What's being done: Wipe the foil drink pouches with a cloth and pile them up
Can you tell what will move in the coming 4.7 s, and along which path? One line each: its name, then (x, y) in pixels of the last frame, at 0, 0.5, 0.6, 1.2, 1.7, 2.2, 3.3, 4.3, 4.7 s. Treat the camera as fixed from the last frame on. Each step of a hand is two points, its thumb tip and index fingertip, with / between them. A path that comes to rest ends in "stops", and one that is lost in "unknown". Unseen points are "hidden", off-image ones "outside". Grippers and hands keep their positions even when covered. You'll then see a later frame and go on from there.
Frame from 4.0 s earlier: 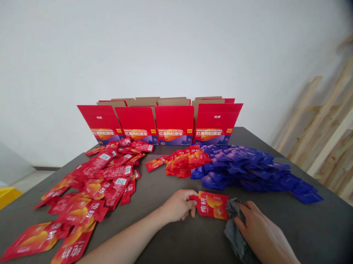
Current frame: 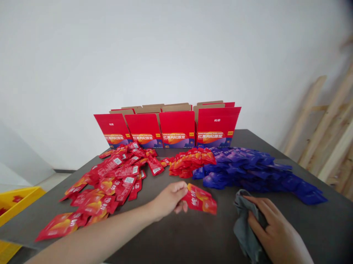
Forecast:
grey cloth: (247, 224) (227, 233) (232, 235) (222, 240) (246, 232) (249, 235) (244, 233) (242, 232) (232, 233)
red foil drink pouch: (200, 199) (210, 219) (216, 221) (220, 214) (219, 216) (221, 218) (222, 215) (221, 214) (215, 213)
left hand: (191, 188)/(187, 195) (205, 216)/(208, 213) (205, 215)/(207, 213) (200, 211)/(204, 210) (201, 208)/(205, 210) (201, 208)/(205, 210) (206, 219)/(206, 220) (205, 215)/(203, 216) (204, 214)/(203, 215)
right hand: (248, 212)/(241, 199) (219, 216)/(216, 208) (229, 216)/(225, 209) (221, 232)/(203, 218) (243, 217)/(238, 202) (249, 223)/(241, 214) (247, 218)/(237, 207) (244, 220)/(235, 208) (232, 214)/(222, 207)

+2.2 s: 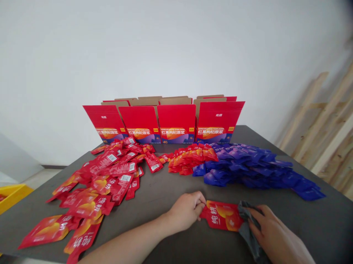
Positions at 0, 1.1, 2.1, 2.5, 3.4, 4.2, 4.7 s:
grey cloth: (250, 231) (245, 229) (243, 229) (233, 230) (250, 231) (221, 220) (250, 220)
red foil drink pouch: (222, 216) (224, 213) (223, 212) (217, 211) (224, 211) (212, 215) (223, 206)
left hand: (202, 206)/(206, 207) (208, 218)/(208, 218) (206, 213)/(204, 214) (206, 212)/(204, 213) (204, 210)/(203, 210) (206, 213)/(206, 211) (204, 205)/(207, 205)
right hand: (250, 219)/(241, 210) (248, 215)/(238, 204) (245, 217)/(235, 204) (233, 212)/(222, 204) (251, 222)/(241, 210) (224, 214)/(214, 205) (249, 206)/(243, 201)

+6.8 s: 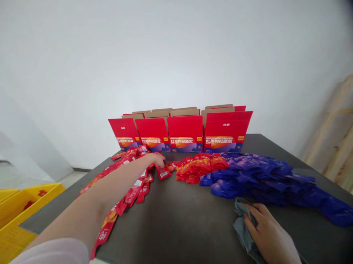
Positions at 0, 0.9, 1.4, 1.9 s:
grey cloth: (245, 229) (253, 231) (229, 243) (237, 248)
red foil drink pouch: (163, 171) (223, 219) (211, 220) (214, 219)
left hand: (168, 166)/(169, 162) (210, 219)/(212, 221) (202, 217)/(208, 210) (206, 224)/(203, 214)
right hand: (245, 214)/(239, 205) (254, 213)/(248, 204) (224, 222)/(218, 212) (235, 226)/(230, 214)

